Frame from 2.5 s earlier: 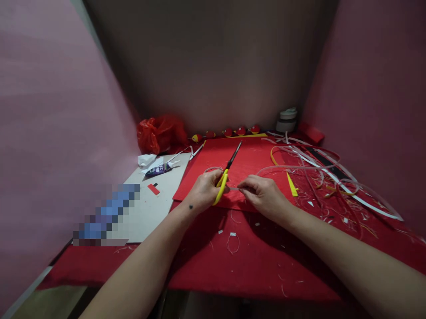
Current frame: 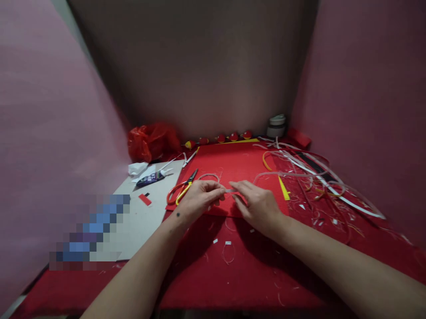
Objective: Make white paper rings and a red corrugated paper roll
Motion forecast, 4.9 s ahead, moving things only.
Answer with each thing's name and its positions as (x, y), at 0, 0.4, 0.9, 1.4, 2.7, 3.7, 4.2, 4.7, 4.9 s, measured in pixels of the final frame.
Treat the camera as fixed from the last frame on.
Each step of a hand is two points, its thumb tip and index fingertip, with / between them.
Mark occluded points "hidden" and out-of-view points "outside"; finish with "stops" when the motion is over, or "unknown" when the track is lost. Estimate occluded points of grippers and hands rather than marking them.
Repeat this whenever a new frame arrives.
long white paper strip: (280, 174) (280, 171) (287, 173) (289, 172) (288, 181) (284, 181) (284, 186) stops
left hand: (228, 190)/(227, 197) (231, 194)/(230, 197) (232, 196)/(231, 201) (232, 201)/(235, 202) (234, 207)/(234, 207) (234, 205)/(233, 207) (231, 208)/(233, 207) (233, 201)/(233, 204) (233, 199)/(234, 203)
right hand: (238, 194)/(231, 186) (235, 195)/(237, 199) (235, 195)/(237, 199) (233, 195)/(237, 204) (234, 205)/(237, 211) (237, 203)/(239, 211) (237, 204)/(242, 212) (236, 200)/(239, 207) (235, 199)/(236, 207)

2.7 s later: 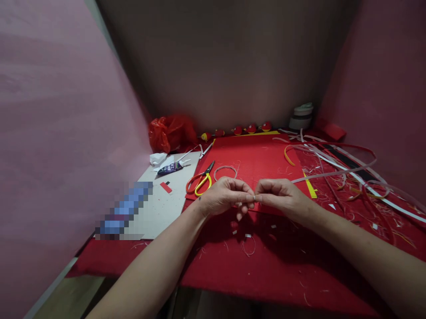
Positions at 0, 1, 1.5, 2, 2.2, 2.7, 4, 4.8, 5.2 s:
long white paper strip: (319, 175) (314, 175) (313, 181) (312, 183) (311, 181) (311, 182) (311, 185) stops
left hand: (255, 200)/(254, 200) (254, 197)/(253, 200) (250, 200)/(252, 200) (253, 193)/(253, 197) (254, 192)/(254, 196) (253, 194)/(252, 195) (254, 196)/(253, 194) (255, 192)/(254, 194) (252, 191)/(251, 193)
right hand: (255, 197)/(257, 204) (257, 196)/(259, 204) (256, 197)/(261, 205) (256, 192)/(259, 200) (256, 192)/(256, 200) (254, 194)/(255, 204) (255, 196)/(258, 204) (256, 192)/(259, 201) (255, 188)/(256, 194)

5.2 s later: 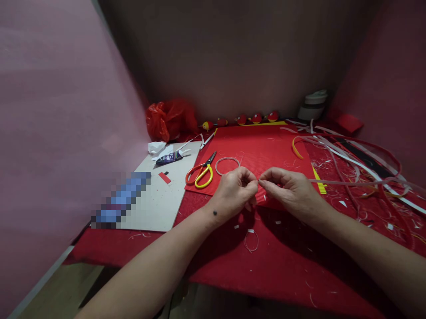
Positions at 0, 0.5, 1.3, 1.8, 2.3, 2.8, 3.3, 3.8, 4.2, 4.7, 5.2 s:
right hand: (260, 182)/(261, 188) (262, 182)/(263, 190) (263, 186)/(263, 194) stops

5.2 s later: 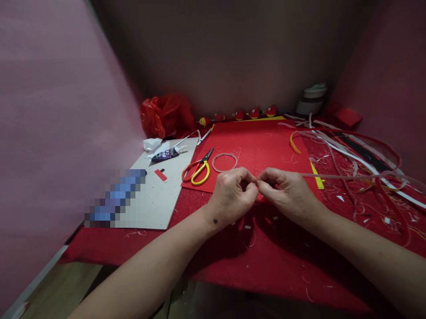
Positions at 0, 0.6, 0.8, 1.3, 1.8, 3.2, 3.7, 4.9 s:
left hand: (252, 185)/(256, 186) (258, 177)/(257, 180) (258, 177)/(257, 180) (252, 180)/(254, 184) (252, 182)/(253, 185) (255, 180)/(257, 182) (255, 179)/(257, 182) (251, 182)/(255, 184)

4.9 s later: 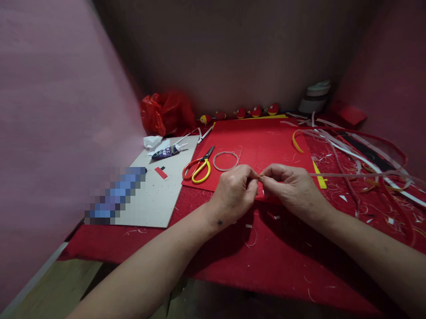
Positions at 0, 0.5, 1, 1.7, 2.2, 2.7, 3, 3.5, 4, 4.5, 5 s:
long white paper strip: (326, 175) (330, 176) (334, 182) (332, 177) (328, 176) (327, 176) (328, 176) (328, 177) (327, 175) (325, 172) (325, 171)
left hand: (253, 181)/(257, 182) (262, 178)/(263, 177) (265, 182)/(266, 177) (262, 178)/(260, 179) (253, 178)/(256, 180) (253, 179)/(254, 181) (255, 181)/(259, 182) (258, 176)/(258, 179) (258, 180)/(258, 182) (251, 179)/(255, 183) (254, 180)/(256, 182)
right hand: (262, 179)/(265, 188) (264, 176)/(266, 184) (265, 177)/(267, 184) (265, 177)/(266, 184) (263, 178)/(258, 181) (263, 179)/(259, 187) (263, 179)/(260, 187) (264, 178)/(264, 187) (262, 179)/(261, 188) stops

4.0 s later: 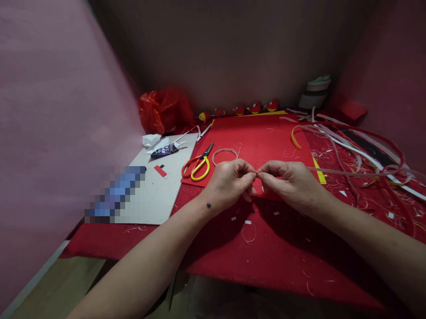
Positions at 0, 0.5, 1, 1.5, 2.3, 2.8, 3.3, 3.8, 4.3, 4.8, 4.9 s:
long white paper strip: (326, 170) (323, 166) (323, 166) (324, 166) (331, 169) (335, 169) (334, 172) (339, 171) (336, 174) (334, 172) (333, 172)
left hand: (256, 176)/(256, 178) (250, 175)/(254, 179) (252, 177)/(255, 179) (253, 178)/(258, 180) (262, 176)/(263, 173) (268, 183)/(265, 180) (259, 178)/(260, 182) (265, 178)/(265, 176) (255, 177)/(258, 180) (256, 179)/(259, 182) (258, 180)/(260, 183)
right hand: (261, 176)/(260, 184) (260, 176)/(259, 186) (262, 178)/(261, 187) (262, 177)/(260, 185) (263, 174)/(267, 181) (265, 180)/(272, 185) (262, 179)/(267, 182) (266, 176)/(270, 180) (261, 177)/(269, 182) stops

